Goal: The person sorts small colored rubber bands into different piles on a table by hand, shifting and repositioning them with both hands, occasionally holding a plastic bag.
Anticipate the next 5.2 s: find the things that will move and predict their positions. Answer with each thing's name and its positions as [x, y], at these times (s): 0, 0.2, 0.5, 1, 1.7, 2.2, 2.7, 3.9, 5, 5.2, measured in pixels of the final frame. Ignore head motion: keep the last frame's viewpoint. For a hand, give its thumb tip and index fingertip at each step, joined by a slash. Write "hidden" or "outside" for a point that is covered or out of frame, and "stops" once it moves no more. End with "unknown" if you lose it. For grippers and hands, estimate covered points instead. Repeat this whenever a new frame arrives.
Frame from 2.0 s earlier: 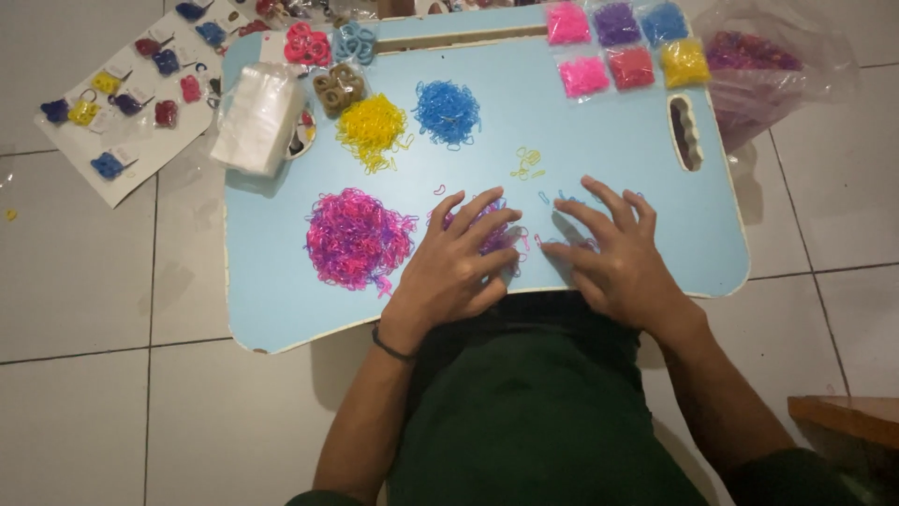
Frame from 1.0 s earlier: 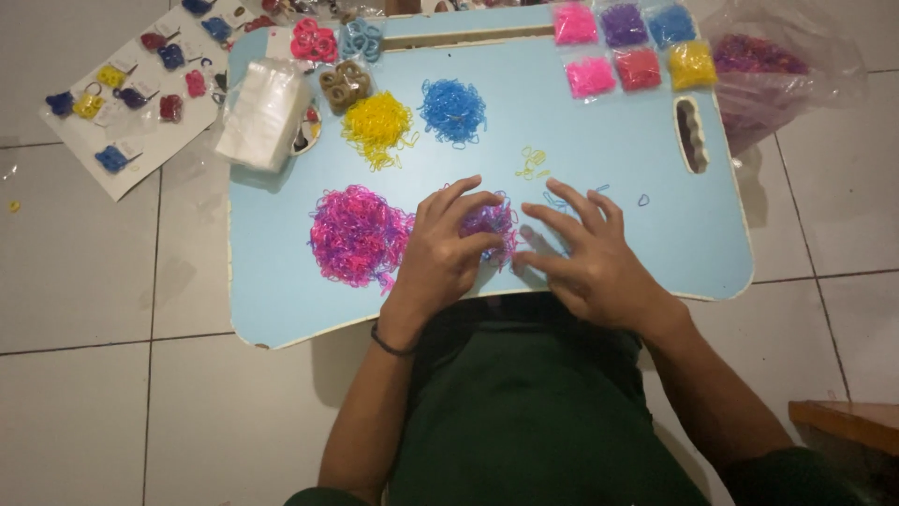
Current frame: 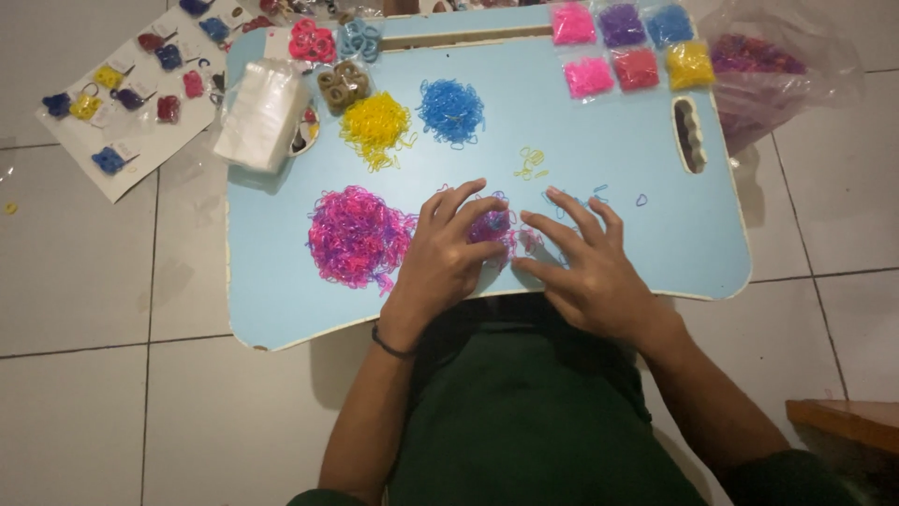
left hand: [500, 242]/[509, 249] [500, 242]/[510, 247] [503, 253]/[517, 258] [503, 258]/[521, 265] [503, 256]/[516, 260] [502, 250]/[514, 253] [515, 273]/[537, 241] [517, 271]/[532, 245] [511, 263]/[529, 239] [512, 260]/[530, 238]
right hand: [543, 278]/[516, 268] [539, 279]/[513, 269] [550, 280]/[523, 271] [552, 279]/[522, 266] [560, 274]/[531, 263] [568, 275]/[536, 262] [577, 277]/[542, 256] [583, 266]/[559, 251] [559, 280]/[546, 260] [603, 265]/[591, 247]

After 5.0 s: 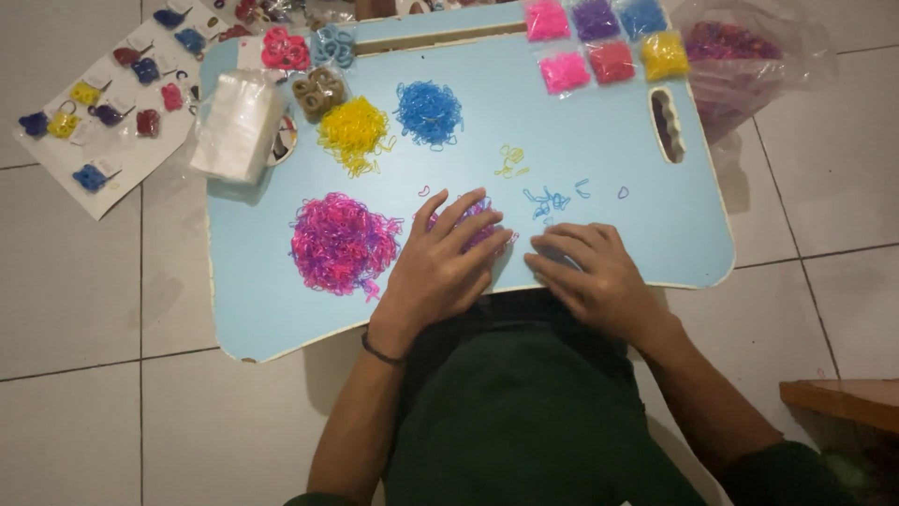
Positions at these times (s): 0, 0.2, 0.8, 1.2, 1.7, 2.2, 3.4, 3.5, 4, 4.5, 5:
left hand: [495, 260]/[511, 236] [496, 258]/[512, 236] [494, 255]/[510, 232] [486, 260]/[509, 228] [475, 238]/[492, 214] [434, 212]/[456, 189] [470, 225]/[480, 201] [469, 224]/[479, 202] [465, 224]/[475, 208] stops
right hand: [544, 275]/[530, 257] [586, 259]/[573, 241] [617, 244]/[597, 224] [649, 261]/[624, 233] [576, 192]/[579, 187] [521, 254]/[499, 231] [554, 200]/[526, 201] [555, 201]/[529, 196] [520, 227]/[492, 227] [538, 204]/[508, 205] [580, 191]/[548, 186]

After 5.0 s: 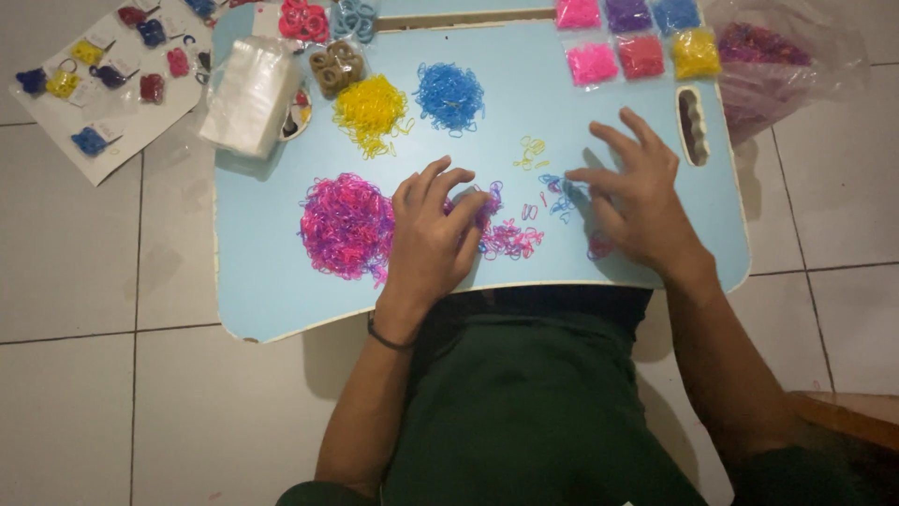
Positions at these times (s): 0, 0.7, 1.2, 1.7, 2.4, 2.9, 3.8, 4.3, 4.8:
left hand: [481, 216]/[493, 200] [491, 226]/[502, 206] [502, 238]/[518, 212] [507, 239]/[522, 215] [498, 230]/[510, 209] [493, 229]/[505, 212] [500, 239]/[519, 214] stops
right hand: [599, 188]/[566, 180] [569, 231]/[534, 222] [560, 231]/[528, 223] [576, 231]/[548, 221] [579, 206]/[556, 199] [543, 225]/[525, 223] [554, 232]/[537, 228] [556, 231]/[538, 229] [566, 235]/[537, 238]

